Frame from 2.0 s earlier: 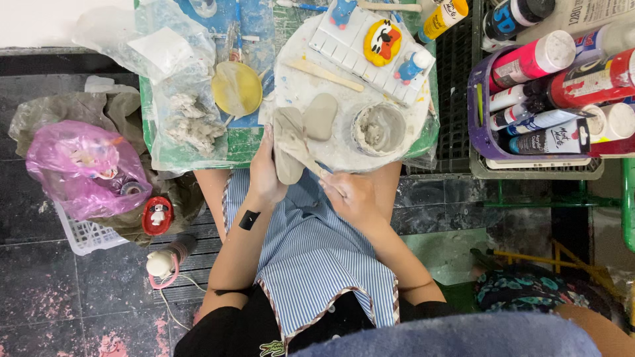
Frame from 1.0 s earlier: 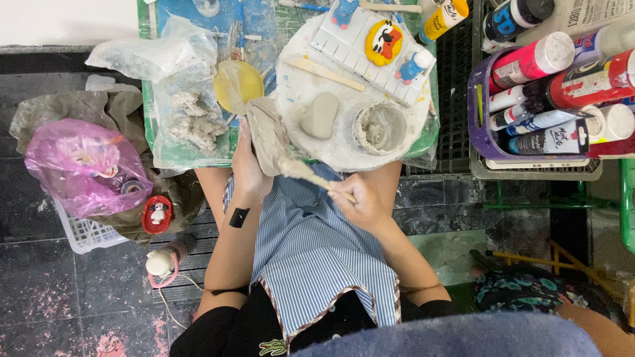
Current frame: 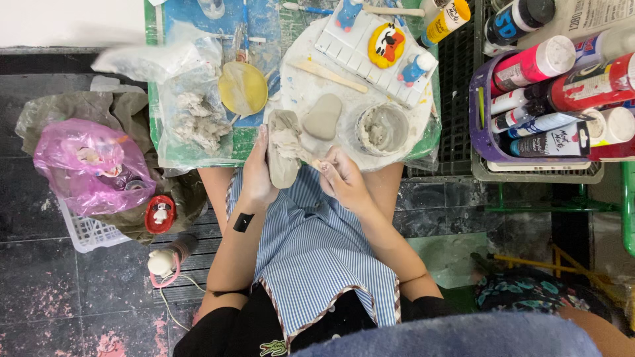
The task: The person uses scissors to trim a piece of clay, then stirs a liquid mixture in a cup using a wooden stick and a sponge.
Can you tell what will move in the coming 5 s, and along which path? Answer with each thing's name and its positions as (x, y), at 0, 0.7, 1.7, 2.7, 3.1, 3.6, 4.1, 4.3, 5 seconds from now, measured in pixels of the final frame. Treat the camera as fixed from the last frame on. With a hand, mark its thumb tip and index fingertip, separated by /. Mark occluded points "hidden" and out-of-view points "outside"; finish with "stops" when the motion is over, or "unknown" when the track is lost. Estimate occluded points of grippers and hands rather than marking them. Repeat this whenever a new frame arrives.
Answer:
oblong gray clay slab: (284, 149) (274, 143) (276, 155) (275, 158) (265, 152) (261, 151) (246, 150) (219, 142) (168, 142)
clay-tipped wooden stick: (311, 160) (299, 167) (306, 151) (313, 143) (416, 154) (421, 135) (396, 118) stops
left hand: (261, 130)/(284, 121) (253, 129)/(274, 118) (257, 137)/(279, 133) (256, 140)/(278, 137) (245, 135)/(268, 130) (241, 134)/(264, 129) (223, 135)/(241, 125) (198, 142)/(216, 124) (143, 149)/(155, 127)
right hand: (325, 163)/(327, 168) (317, 173)/(320, 171) (319, 159)/(325, 158) (328, 151)/(331, 149) (436, 152)/(447, 154) (437, 125)/(453, 117) (349, 166)/(410, 137) (351, 158)/(405, 128) (340, 187)/(353, 180)

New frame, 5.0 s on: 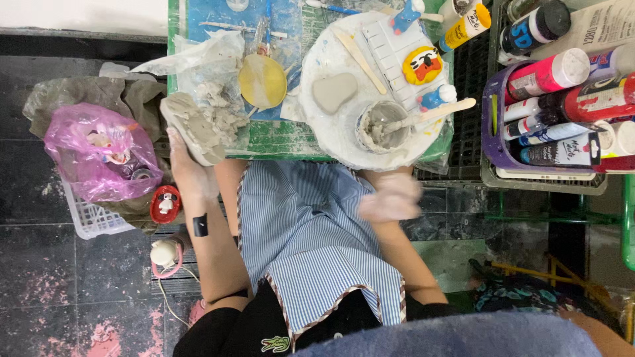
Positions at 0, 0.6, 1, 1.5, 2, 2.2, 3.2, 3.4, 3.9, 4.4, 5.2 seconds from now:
oblong gray clay slab: (193, 129) (196, 134) (202, 131) (226, 128) (226, 124) (216, 106) (418, 113) (424, 116) (429, 119) (420, 115) (414, 111)
metal scissors: (260, 42) (260, 42) (256, 48) (257, 44) (264, 46) (260, 33) (443, 191) (456, 189) (472, 188) (454, 185) (450, 184)
round yellow sponge: (262, 81) (286, 64) (300, 72) stops
left hand: (170, 133)/(182, 113) (168, 133)/(188, 116) (175, 131)/(188, 113) (206, 128)/(221, 113) (216, 128)/(213, 108) (213, 112)/(197, 91) (420, 104)/(413, 92) (428, 108)/(420, 94) (433, 115)/(424, 99) (426, 111)/(414, 98) (418, 105)/(406, 89)
right hand: (360, 186)/(376, 181) (279, 96)/(275, 71) (252, 92)/(260, 65) (243, 81)/(273, 46) (262, 74)/(274, 64) (259, 56)/(272, 40) (405, 215)/(399, 183) (411, 206)/(405, 176) (426, 215)/(403, 173) (391, 202)/(394, 196) (386, 201)/(392, 196)

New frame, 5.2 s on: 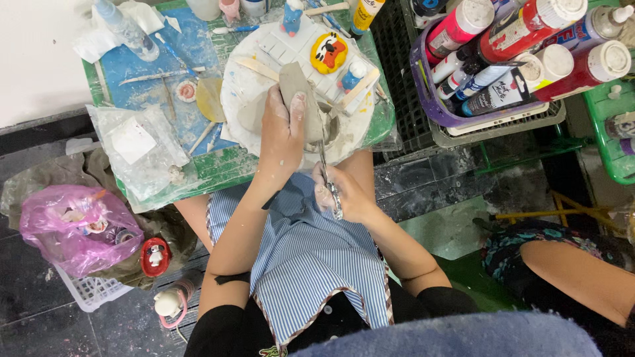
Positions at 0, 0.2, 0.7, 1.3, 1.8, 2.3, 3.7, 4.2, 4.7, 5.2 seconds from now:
oblong gray clay slab: (302, 103) (305, 104) (319, 97) (326, 82) (315, 95) (312, 99) (296, 105) (299, 104) (308, 114) (296, 106)
metal scissors: (324, 167) (323, 169) (336, 162) (342, 157) (334, 160) (338, 154) (321, 161) (325, 161) (331, 161) (322, 157)
left hand: (298, 97)/(289, 84) (302, 98)/(293, 86) (314, 84)/(307, 71) (324, 124)/(315, 84) (314, 83)/(302, 67) (310, 87)/(297, 70) (292, 94)/(280, 80) (295, 92)/(275, 75) (312, 109)/(289, 88) (293, 92)/(288, 81)
right hand: (312, 196)/(320, 188) (310, 194)/(318, 190) (319, 181)/(323, 176) (328, 175)/(334, 168) (320, 182)/(327, 170) (331, 171)/(323, 148) (306, 175)/(309, 163) (310, 178)/(317, 180) (320, 180)/(322, 180) (309, 176)/(316, 181)

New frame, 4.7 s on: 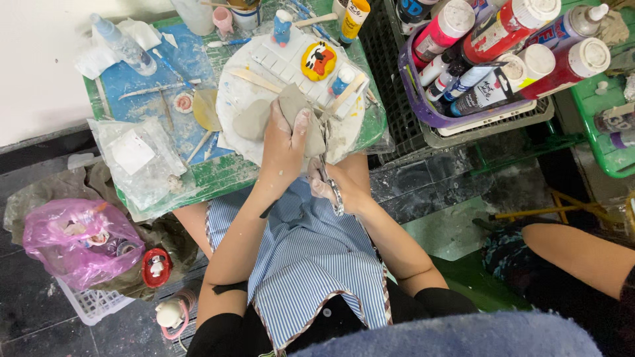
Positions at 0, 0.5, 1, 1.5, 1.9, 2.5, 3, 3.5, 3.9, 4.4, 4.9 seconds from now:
oblong gray clay slab: (302, 120) (289, 113) (272, 108) (293, 120) (297, 120) (294, 118) (296, 119) (298, 123) (292, 117) (273, 131) (271, 134)
metal scissors: (325, 166) (318, 161) (325, 159) (320, 166) (318, 167) (317, 165) (318, 164) (320, 164) (320, 158) (312, 152) (310, 163)
left hand: (305, 115)/(282, 96) (286, 99)/(281, 89) (264, 96)/(264, 79) (279, 109)/(271, 95) (286, 108)/(274, 95) (282, 104)/(281, 93) (287, 110)/(278, 96) (293, 111)/(284, 100) (282, 109)/(267, 94) (263, 118)/(264, 107) (260, 122)/(254, 107)
right hand: (316, 184)/(318, 184) (305, 181)/(312, 186) (332, 170)/(321, 177) (311, 195)/(312, 180) (304, 195)/(312, 181) (305, 184)/(315, 178) (308, 195)/(318, 182) (304, 181)/(309, 170) (317, 173)/(324, 184) (332, 163)/(310, 178) (323, 188)/(308, 186)

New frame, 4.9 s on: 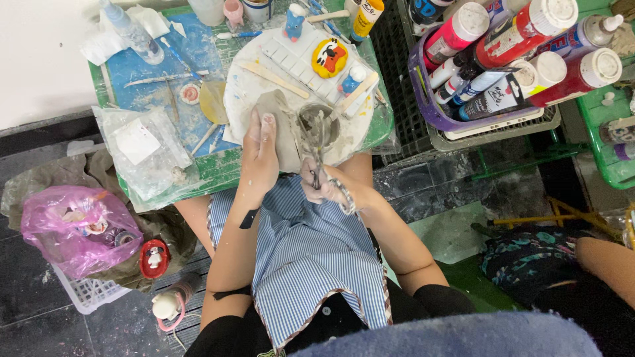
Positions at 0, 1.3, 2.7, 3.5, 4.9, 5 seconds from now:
oblong gray clay slab: (280, 131) (306, 135) (295, 136) (300, 143) (309, 141) (304, 147)
left hand: (270, 119)/(263, 104) (307, 119)/(305, 104) (297, 165)/(295, 113) (304, 172)/(302, 118) (312, 165)/(304, 120) (305, 159)/(306, 121)
right hand: (332, 188)/(315, 185) (327, 187)/(325, 186) (320, 180)/(324, 185) (314, 175)/(309, 165) (315, 177)/(312, 168) (317, 180)/(315, 172)

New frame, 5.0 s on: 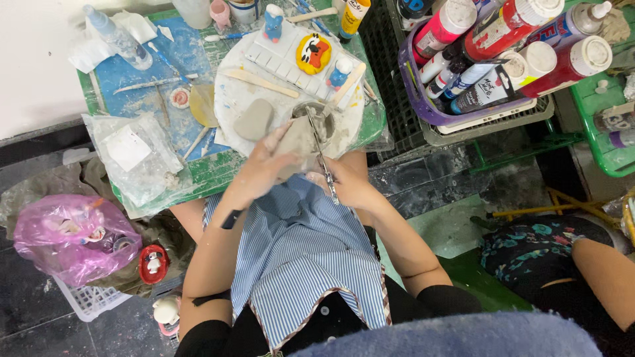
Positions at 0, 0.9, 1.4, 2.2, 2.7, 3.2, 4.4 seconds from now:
oblong gray clay slab: (296, 147) (279, 129) (300, 128) (310, 133) (314, 140) (307, 136) (292, 144)
metal scissors: (321, 159) (321, 160) (342, 163) (329, 164) (334, 175) (327, 162) (313, 159)
left hand: (297, 159)/(297, 122) (283, 144)/(266, 109) (294, 132)/(288, 108) (301, 128)/(303, 108) (303, 141)/(305, 122) (297, 133)/(298, 116) (281, 140)/(281, 126)
right hand: (310, 180)/(308, 172) (329, 189)/(317, 188) (340, 187)/(334, 180) (312, 180)/(308, 151) (317, 186)/(312, 153) (310, 181)/(311, 173) (320, 169)/(304, 185)

